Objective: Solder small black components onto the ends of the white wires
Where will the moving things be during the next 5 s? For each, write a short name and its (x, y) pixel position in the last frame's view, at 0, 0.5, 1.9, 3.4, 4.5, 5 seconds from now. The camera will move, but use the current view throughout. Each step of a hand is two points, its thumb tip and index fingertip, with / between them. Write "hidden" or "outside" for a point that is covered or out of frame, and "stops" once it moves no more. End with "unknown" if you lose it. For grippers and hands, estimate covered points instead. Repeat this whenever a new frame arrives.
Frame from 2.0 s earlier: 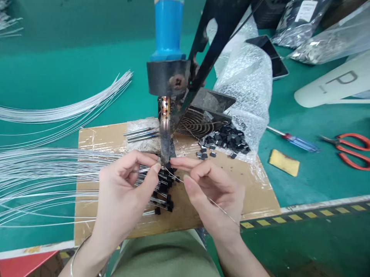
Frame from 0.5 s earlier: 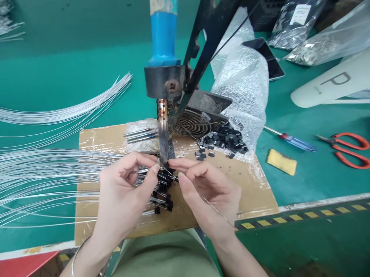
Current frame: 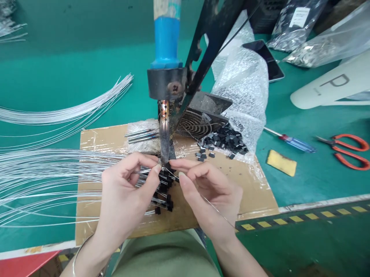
thin solder wire: (206, 200) (206, 200) (198, 207) stops
right hand: (178, 176)/(185, 188) (178, 175)/(183, 186) (174, 180)/(177, 189) (173, 180)/(175, 187) stops

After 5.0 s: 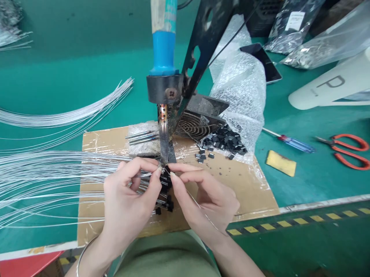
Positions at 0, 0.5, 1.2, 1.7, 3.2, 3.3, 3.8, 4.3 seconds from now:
thin solder wire: (197, 205) (198, 206) (242, 184) (242, 185) (202, 228) (203, 227) (198, 218) (199, 220)
white wire pair: hidden hidden hidden (95, 121) (106, 222) (108, 222) (116, 222) (117, 220)
left hand: (155, 170)/(158, 177) (155, 172)/(157, 179) (103, 137)/(102, 136) (97, 120)/(96, 123) (85, 219)/(85, 222) (90, 219)/(90, 225) (103, 225)/(102, 233) (105, 217)/(104, 222)
right hand: (173, 180)/(174, 185) (172, 180)/(173, 188) (220, 158)/(222, 166) (219, 157)/(221, 165) (171, 217)/(177, 228) (170, 217)/(178, 230) (166, 214)/(174, 219) (174, 211)/(175, 220)

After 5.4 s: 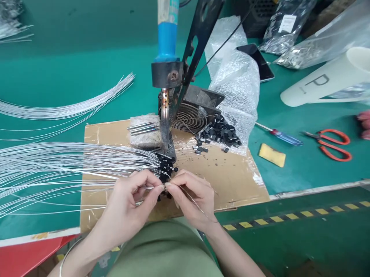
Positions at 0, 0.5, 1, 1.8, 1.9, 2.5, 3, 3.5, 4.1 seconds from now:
thin solder wire: (187, 194) (200, 186) (196, 187) (198, 184) (198, 184) (197, 182) (196, 183) (197, 184) (200, 181)
white wire pair: (113, 177) (140, 181) (142, 183) (144, 182) stops
left hand: (159, 186)/(160, 196) (158, 180)/(157, 187) (157, 179)/(157, 188) (159, 178)/(159, 187) (159, 178)/(160, 185) (160, 176)/(160, 183) (159, 173)/(159, 179) (160, 177)/(162, 182) (160, 179)/(160, 183)
right hand: (165, 186)/(168, 196) (181, 170)/(167, 175) (167, 180)/(164, 180) (172, 178)/(167, 182) (171, 176)/(167, 180) (172, 174)/(167, 177) (174, 173)/(167, 173) (171, 177)/(169, 179) (173, 176)/(170, 179)

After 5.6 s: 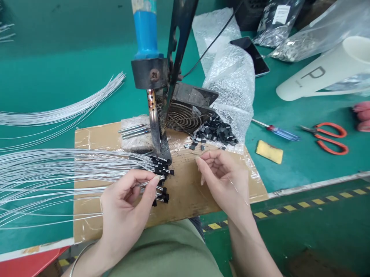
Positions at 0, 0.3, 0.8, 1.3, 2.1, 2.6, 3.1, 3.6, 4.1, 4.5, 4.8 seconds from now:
thin solder wire: (227, 176) (216, 181) (202, 188) (200, 189) (201, 194) (201, 189) (200, 184) (200, 184) stops
white wire pair: (140, 184) (140, 183) (141, 182) (142, 182) (140, 173) (138, 167) stops
small black component: (197, 158) (181, 170) (164, 175) (164, 178) (159, 167) (156, 161) stops
left hand: (153, 180)/(153, 182) (153, 178)/(153, 182) (157, 179)/(160, 183) (157, 181)/(160, 185) (156, 170)/(155, 174) (152, 163)/(154, 166) stops
right hand: (197, 157)/(199, 162) (181, 165)/(183, 167) (168, 175)/(164, 170) (166, 177)/(162, 175) (183, 174)/(184, 187) (174, 170)/(181, 184) (173, 166)/(180, 179) stops

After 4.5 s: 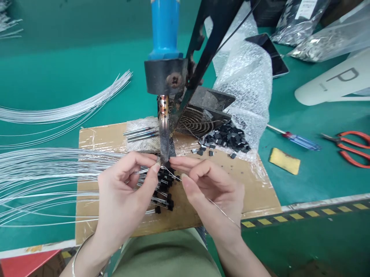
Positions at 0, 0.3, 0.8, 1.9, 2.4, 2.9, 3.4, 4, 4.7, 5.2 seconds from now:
thin solder wire: (210, 200) (210, 201) (210, 202) (208, 204) (205, 207) (204, 207) (203, 207) (202, 207) (202, 207) (240, 194)
left hand: (158, 167)/(159, 173) (158, 166)/(157, 172) (157, 167)/(158, 172) (158, 169)/(159, 172) (157, 169)/(157, 174) (159, 169)/(160, 174) (159, 168)/(160, 174) (158, 171)/(159, 177) (158, 171)/(159, 177) (140, 179)/(148, 174)
right hand: (180, 175)/(187, 189) (180, 175)/(187, 190) (179, 176)/(188, 190) (177, 176)/(183, 188) (176, 180)/(182, 191) (176, 180)/(180, 190) (176, 178)/(179, 190) (176, 179)/(179, 189) (175, 179)/(178, 190) (216, 159)/(219, 169)

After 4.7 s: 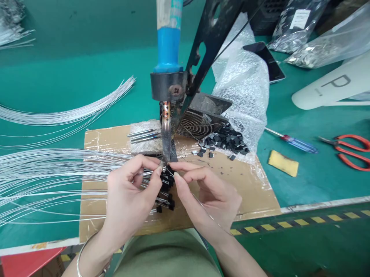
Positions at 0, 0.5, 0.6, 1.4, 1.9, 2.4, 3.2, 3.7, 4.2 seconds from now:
thin solder wire: (201, 205) (239, 194) (239, 191) (245, 188) (245, 190) (246, 206) (204, 224) (195, 214) (207, 203)
white wire pair: hidden hidden hidden (101, 118) (76, 105) (96, 193) (123, 209) (145, 203) (144, 193)
left hand: (160, 171)/(161, 176) (143, 178)/(150, 174) (128, 169)/(132, 166) (101, 118)/(98, 121) (76, 107)/(77, 103) (82, 192)/(77, 202) (109, 202)/(106, 211) (165, 201)/(164, 212) (160, 190)/(159, 198)
right hand: (176, 178)/(179, 188) (216, 160)/(219, 170) (218, 161)/(220, 170) (222, 160)/(223, 169) (221, 161)/(223, 169) (224, 184)/(211, 193) (171, 209)/(179, 223) (171, 203)/(172, 214) (191, 181)/(171, 190)

